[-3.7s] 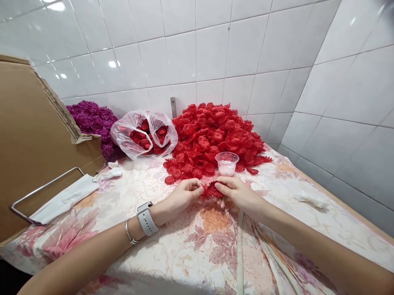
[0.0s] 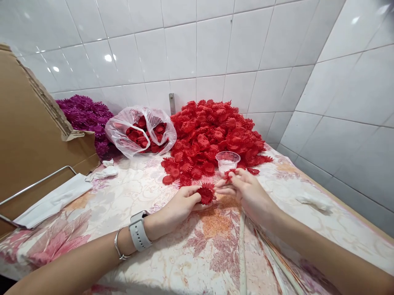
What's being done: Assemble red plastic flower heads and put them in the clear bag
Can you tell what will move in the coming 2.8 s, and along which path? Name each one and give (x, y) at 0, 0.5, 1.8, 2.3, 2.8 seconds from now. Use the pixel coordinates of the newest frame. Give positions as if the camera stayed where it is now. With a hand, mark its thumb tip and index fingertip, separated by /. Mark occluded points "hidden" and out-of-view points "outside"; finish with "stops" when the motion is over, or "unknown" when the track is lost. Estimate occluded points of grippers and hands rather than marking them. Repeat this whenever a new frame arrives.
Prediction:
small red plastic petal piece: (228, 175) hidden (223, 183) (216, 188) hidden
left hand: (212, 198)/(220, 197) (209, 190)/(215, 191) (210, 198)/(216, 201) (213, 195)/(214, 197) (214, 192)/(214, 197)
right hand: (223, 172)/(228, 179) (213, 192)/(212, 192) (218, 182)/(221, 187) (220, 180)/(224, 181) (211, 191)/(211, 195)

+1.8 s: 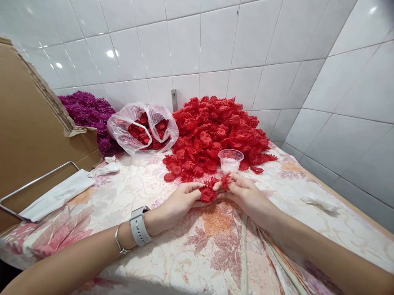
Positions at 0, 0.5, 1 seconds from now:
small red plastic petal piece: (226, 181) (219, 186) hidden
right hand: (221, 180)/(223, 186) (223, 177)/(227, 179) (213, 189)/(213, 193)

